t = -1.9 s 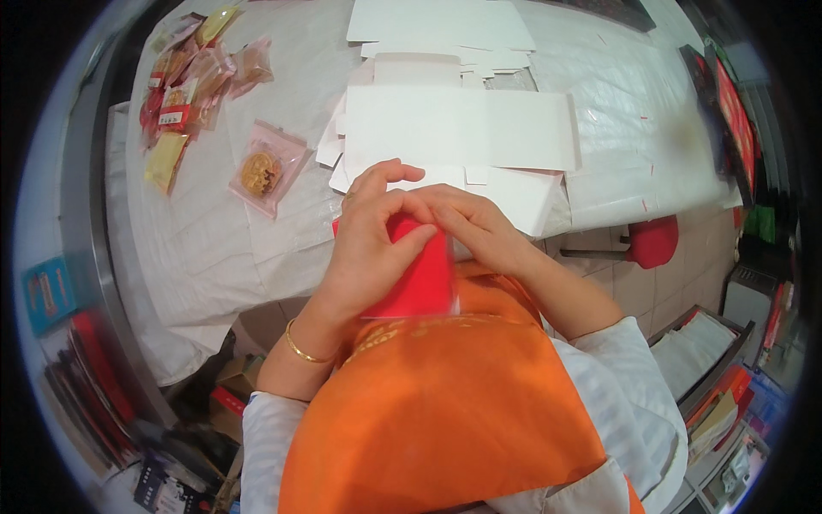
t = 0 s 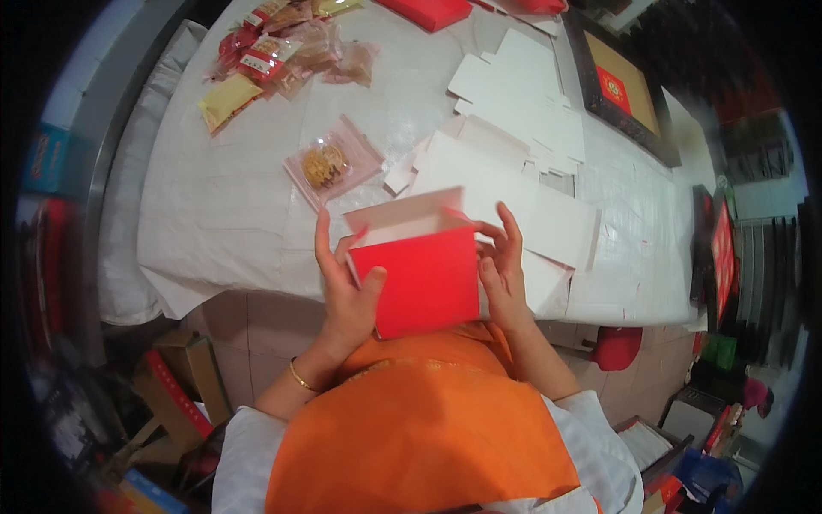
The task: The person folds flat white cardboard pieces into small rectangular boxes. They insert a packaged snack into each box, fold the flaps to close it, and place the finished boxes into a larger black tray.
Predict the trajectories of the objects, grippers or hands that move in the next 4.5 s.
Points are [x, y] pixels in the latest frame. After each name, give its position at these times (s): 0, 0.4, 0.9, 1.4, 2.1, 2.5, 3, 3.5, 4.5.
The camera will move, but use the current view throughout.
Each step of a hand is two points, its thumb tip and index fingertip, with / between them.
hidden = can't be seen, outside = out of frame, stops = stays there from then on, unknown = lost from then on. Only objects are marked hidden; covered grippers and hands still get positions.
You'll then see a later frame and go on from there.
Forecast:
red cardboard box: [416, 270] [432, 312] [425, 314] [410, 314] [394, 312] [393, 316] [386, 315] [375, 311] [397, 308]
mooncake in clear wrapper: [331, 163] [331, 163] [331, 163] [331, 163] [331, 163] [331, 163] [331, 163] [333, 160] [394, 255]
left hand: [382, 265]/[327, 217] [388, 311]/[386, 266] [371, 296]/[376, 298] [354, 297]/[365, 306] [332, 300]/[352, 302] [342, 307]/[343, 311] [333, 301]/[334, 286] [323, 269]/[336, 253] [325, 250]/[356, 250]
right hand: [478, 257]/[485, 213] [486, 286]/[467, 277] [485, 277]/[470, 282] [465, 264]/[462, 276] [452, 254]/[443, 275] [449, 261]/[438, 275] [440, 263]/[437, 277] [365, 151]/[384, 132] [440, 216]/[450, 225]

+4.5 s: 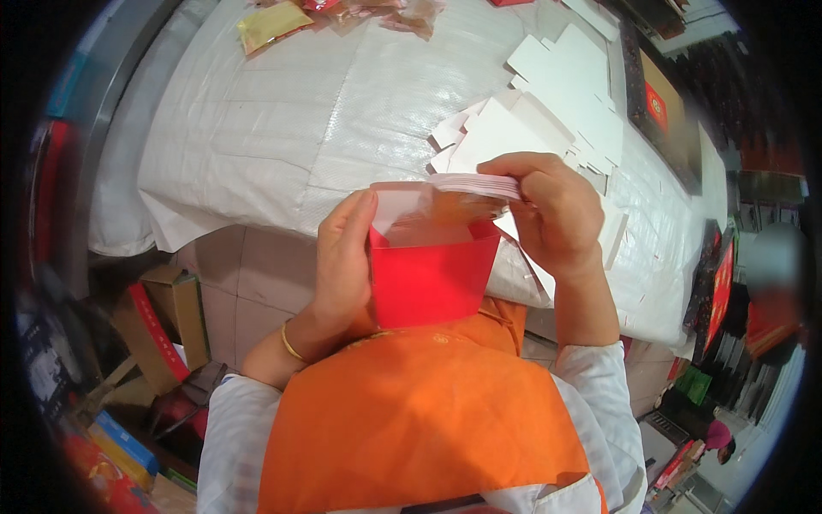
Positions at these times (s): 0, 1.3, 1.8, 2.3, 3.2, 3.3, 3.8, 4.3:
red cardboard box: [430, 267] [478, 280] [483, 282] [477, 281] [452, 246] [478, 240] [650, 201] [655, 198]
red and white folding cardboard box: [527, 139] [527, 139] [527, 139] [527, 139] [527, 139] [527, 139] [527, 139] [553, 180]
left hand: [363, 193]/[396, 199] [438, 239]/[457, 229] [450, 267]/[474, 246] [444, 278]/[472, 251] [403, 216]/[401, 186] [436, 208]/[429, 160] [427, 211]/[437, 180] [445, 227]/[454, 192]
right hand: [504, 179]/[519, 189] [527, 248]/[497, 235] [531, 271]/[496, 256] [505, 286]/[490, 263] [466, 274]/[499, 220] [493, 263]/[525, 213] [648, 222]/[653, 229] [594, 241]/[592, 227]

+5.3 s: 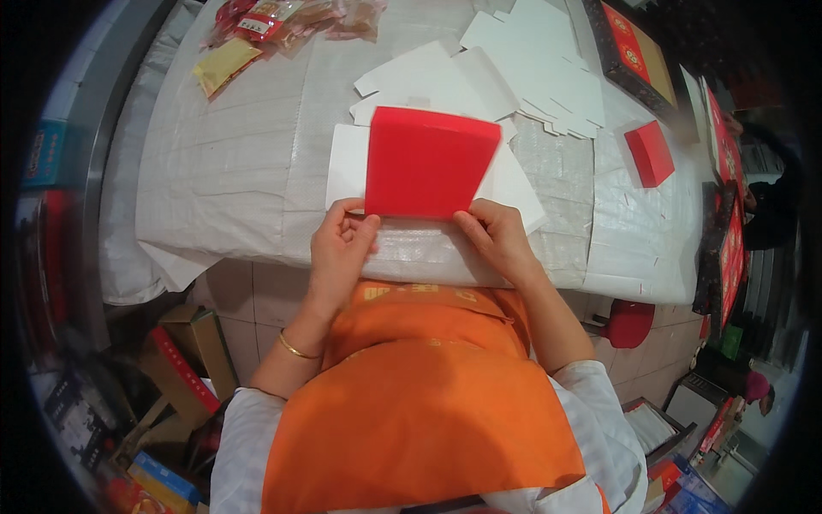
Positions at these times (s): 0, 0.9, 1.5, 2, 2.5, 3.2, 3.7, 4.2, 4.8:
red and white folding cardboard box: [428, 167] [433, 246] [431, 259] [428, 262] [429, 265] [426, 267] stops
left hand: [374, 222]/[367, 205] [404, 251]/[404, 215] [421, 261]/[421, 254] [411, 259]/[410, 249] [415, 263]/[409, 248] [411, 266]/[401, 246] stops
right hand: [457, 217]/[460, 218] [475, 246]/[476, 219] [465, 183]/[463, 168] [425, 178]/[438, 193] [411, 197]/[415, 202] [442, 229]/[434, 226] [444, 231]/[438, 229] stops

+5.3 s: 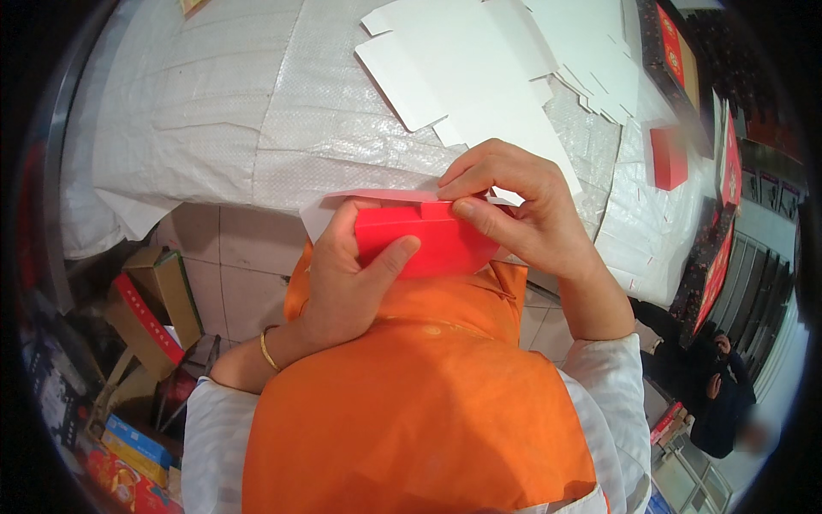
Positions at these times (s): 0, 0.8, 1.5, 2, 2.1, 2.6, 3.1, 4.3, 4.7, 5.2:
red and white folding cardboard box: [426, 238] [430, 234] [430, 234] [427, 232] [427, 233] [427, 235] [428, 235] [460, 169] [467, 210] [487, 234]
left hand: [416, 236]/[400, 213] [398, 225]/[406, 213] [393, 218]/[408, 203] [386, 213]/[399, 206] [386, 213]/[402, 208] [383, 212]/[396, 207] [390, 226]/[404, 221] [352, 183]/[308, 115] [410, 182]/[405, 135] [436, 167]/[433, 169]
right hand: [463, 204]/[455, 198] [469, 209]/[459, 200] [468, 212]/[459, 203] [469, 212]/[454, 201] [468, 218]/[451, 205] [467, 227]/[438, 212] [468, 221]/[440, 211] [517, 146]/[507, 76] [537, 179]/[529, 131] [559, 175]/[547, 170]

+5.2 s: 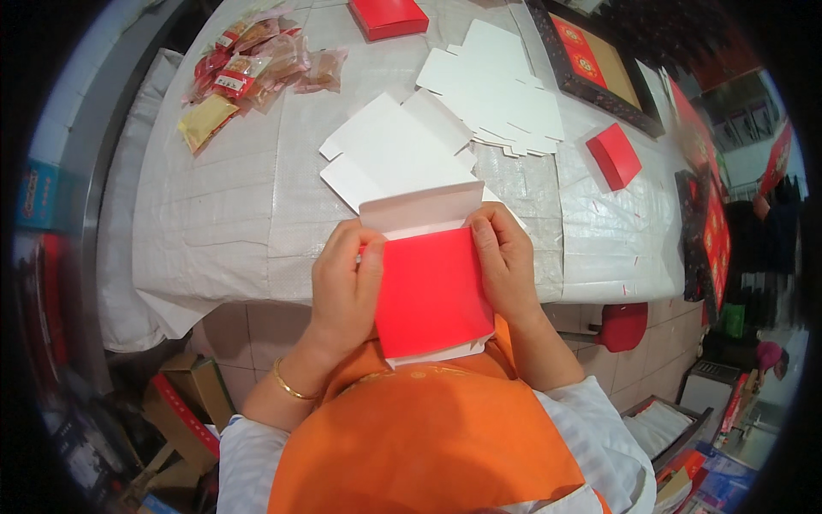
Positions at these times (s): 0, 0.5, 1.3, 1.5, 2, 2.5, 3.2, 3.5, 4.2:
red and white folding cardboard box: [432, 283] [439, 297] [449, 303] [447, 305] [443, 311] [441, 312] [401, 234] [420, 288] [371, 283]
left hand: [376, 245]/[377, 247] [386, 256]/[397, 242] [399, 256]/[421, 250] [402, 265]/[420, 258] [412, 284]/[427, 266] [420, 287]/[432, 263] [370, 260]/[350, 224] [388, 293]/[358, 240] [325, 273]/[319, 290]
right hand: [477, 221]/[470, 221] [482, 245]/[468, 235] [496, 250]/[475, 240] [494, 261]/[470, 251] [485, 272]/[458, 266] [479, 294]/[453, 278] [436, 270]/[456, 225] [465, 260]/[457, 230] [432, 175]/[414, 177]

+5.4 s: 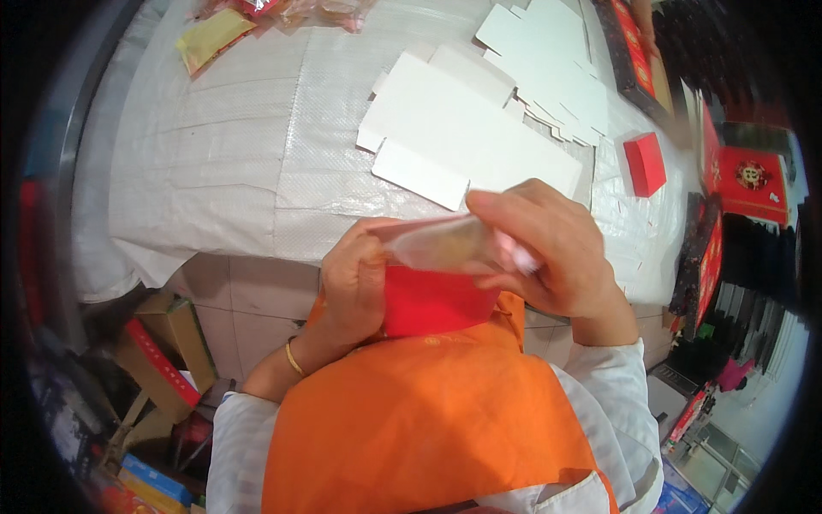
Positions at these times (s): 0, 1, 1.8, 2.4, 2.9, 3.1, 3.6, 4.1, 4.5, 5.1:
red and white folding cardboard box: [437, 298] [523, 405] [561, 373] [573, 373] [563, 357] [543, 346] [536, 332] [566, 303] [654, 167] [684, 170]
mooncake in clear wrapper: [452, 245] [474, 323] hidden hidden hidden hidden hidden hidden hidden hidden
left hand: [376, 252]/[398, 250] [436, 329]/[427, 328] [428, 306]/[430, 288] [436, 288]/[451, 268] [437, 304]/[453, 280] [436, 309]/[458, 284] [444, 311]/[437, 252] [453, 250]/[434, 183] [411, 249]/[425, 206] [418, 241]/[427, 230]
right hand: [471, 291]/[476, 196] [489, 334]/[493, 308] [526, 266]/[498, 246] [534, 285]/[511, 267] [533, 313]/[504, 287] [514, 306]/[498, 288] [500, 295]/[503, 270] [492, 269]/[514, 218] [661, 180]/[652, 170] [548, 221]/[549, 216]

